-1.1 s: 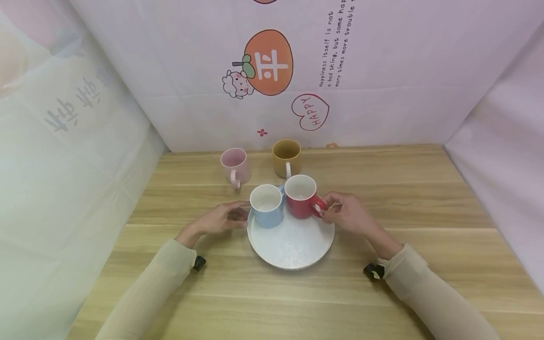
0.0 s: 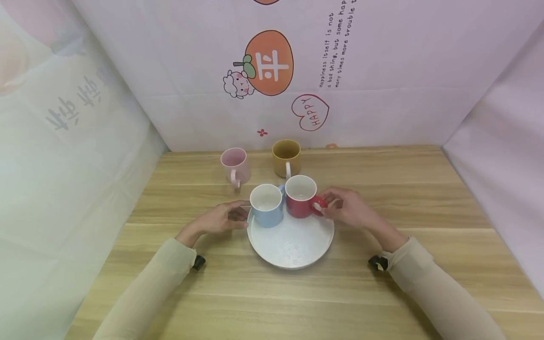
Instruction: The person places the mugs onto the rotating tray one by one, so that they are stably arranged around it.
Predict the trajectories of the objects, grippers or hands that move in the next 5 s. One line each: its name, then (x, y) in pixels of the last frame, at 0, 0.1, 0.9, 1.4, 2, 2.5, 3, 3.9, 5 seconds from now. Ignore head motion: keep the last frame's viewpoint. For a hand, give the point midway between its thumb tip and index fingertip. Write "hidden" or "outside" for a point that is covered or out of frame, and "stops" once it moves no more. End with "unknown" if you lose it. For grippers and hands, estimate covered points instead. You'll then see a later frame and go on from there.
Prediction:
right hand: (325, 207) (326, 205) (325, 201) (324, 199) (325, 199) (328, 200) (331, 203) (332, 206) (335, 213)

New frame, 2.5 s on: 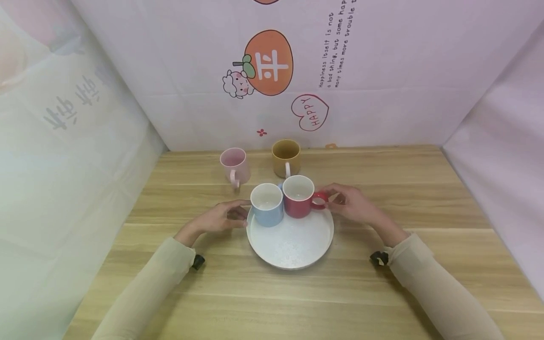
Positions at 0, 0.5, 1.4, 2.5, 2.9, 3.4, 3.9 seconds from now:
left hand: (255, 214) (248, 204) (234, 182) (239, 179) (232, 178) (227, 176) (227, 175)
right hand: (328, 200) (331, 203) (332, 207) (334, 213) stops

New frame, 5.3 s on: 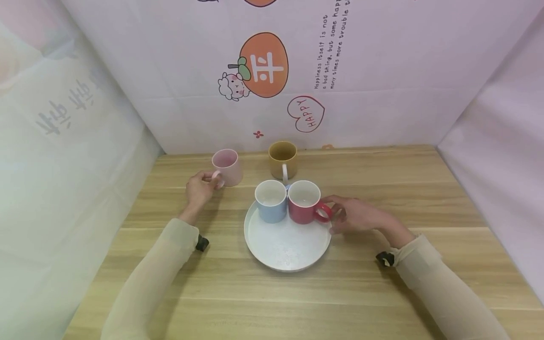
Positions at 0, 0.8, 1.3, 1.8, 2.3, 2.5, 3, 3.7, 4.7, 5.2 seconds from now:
pink mug: (227, 167) (228, 172) (228, 175) (226, 178) (228, 181) (229, 183) (230, 192) (235, 204) (258, 216) (275, 221)
left hand: (222, 177) (220, 180) (219, 183) (216, 188) (215, 192) (214, 195) (213, 202) (216, 214) (237, 225) (254, 229)

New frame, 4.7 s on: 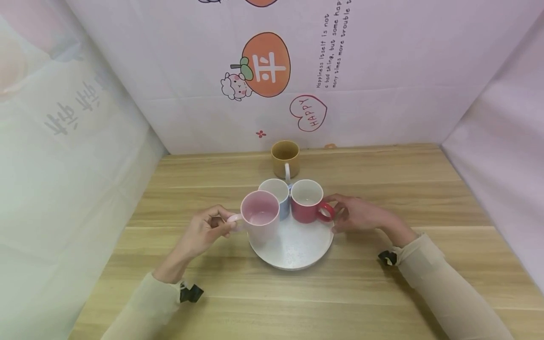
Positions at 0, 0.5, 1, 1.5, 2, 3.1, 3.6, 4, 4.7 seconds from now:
pink mug: (261, 214) (278, 220) (292, 226) (302, 229) (307, 232) (306, 231) (310, 233) stops
left hand: (240, 224) (257, 228) (271, 233) (282, 235) (288, 237) (284, 238) (290, 247) (296, 253) (304, 259)

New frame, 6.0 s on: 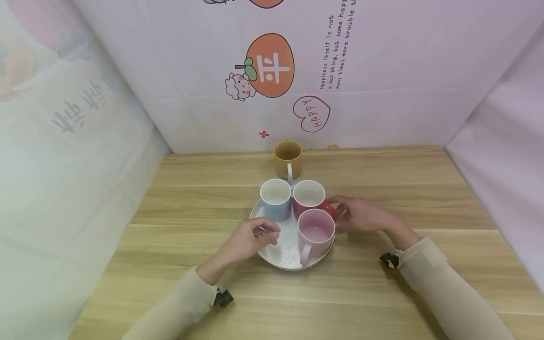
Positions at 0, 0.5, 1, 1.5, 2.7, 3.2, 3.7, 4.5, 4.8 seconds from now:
left hand: (284, 235) (270, 225) (262, 210) (262, 196) (274, 173) (282, 170) (284, 169) (291, 171) (292, 172)

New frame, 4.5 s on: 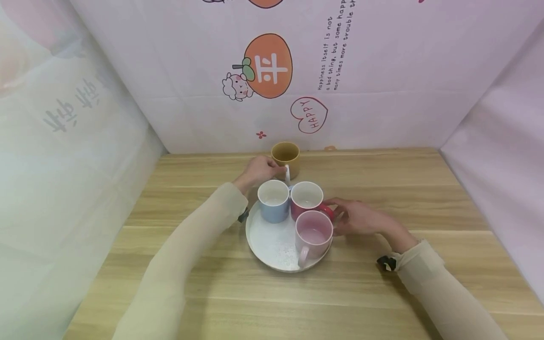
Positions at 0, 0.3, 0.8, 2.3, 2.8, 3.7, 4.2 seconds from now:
left hand: (288, 172) (290, 173) (289, 174) (272, 168) (273, 168) (273, 170) (269, 170)

